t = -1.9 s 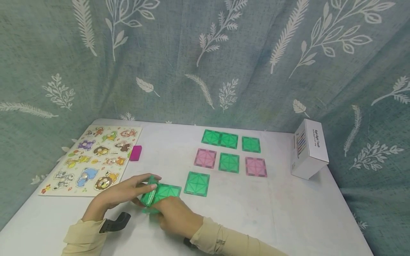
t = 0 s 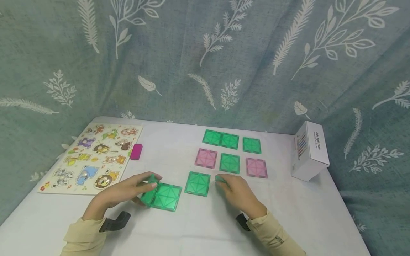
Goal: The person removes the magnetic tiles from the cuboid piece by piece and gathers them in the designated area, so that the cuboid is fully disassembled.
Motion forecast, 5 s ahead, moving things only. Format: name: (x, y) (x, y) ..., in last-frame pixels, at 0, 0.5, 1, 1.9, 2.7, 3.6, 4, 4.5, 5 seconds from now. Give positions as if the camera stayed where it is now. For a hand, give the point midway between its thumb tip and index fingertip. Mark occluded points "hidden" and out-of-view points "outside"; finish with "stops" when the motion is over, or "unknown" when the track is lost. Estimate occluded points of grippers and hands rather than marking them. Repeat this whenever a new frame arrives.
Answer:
green square magnetic tile: (150, 192) (150, 192) (147, 190) (145, 190) (144, 193) (141, 195) (150, 196) (165, 195) (174, 196)
green square magnetic tile: (166, 197) (166, 197) (166, 197) (166, 197) (164, 197) (163, 197) (171, 198) (184, 198) (195, 199)
left hand: (151, 182) (151, 181) (147, 177) (142, 182) (140, 183) (143, 184) (150, 197) (160, 197) (171, 197)
right hand: (209, 180) (210, 180) (208, 186) (175, 194) (159, 205) (157, 198) (165, 198) (176, 198) (187, 198)

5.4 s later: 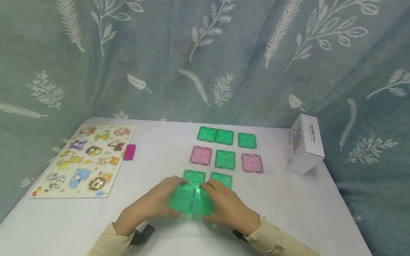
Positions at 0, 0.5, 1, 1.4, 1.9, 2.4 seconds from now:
green square magnetic tile: (182, 198) (188, 201) (188, 205) (189, 212) (193, 216) (194, 215)
green square magnetic tile: (202, 201) (209, 204) (233, 190) (247, 189) stops
left hand: (177, 198) (183, 201) (185, 203) (187, 213) (192, 216) (193, 215)
right hand: (193, 201) (199, 205) (223, 190) (237, 188) stops

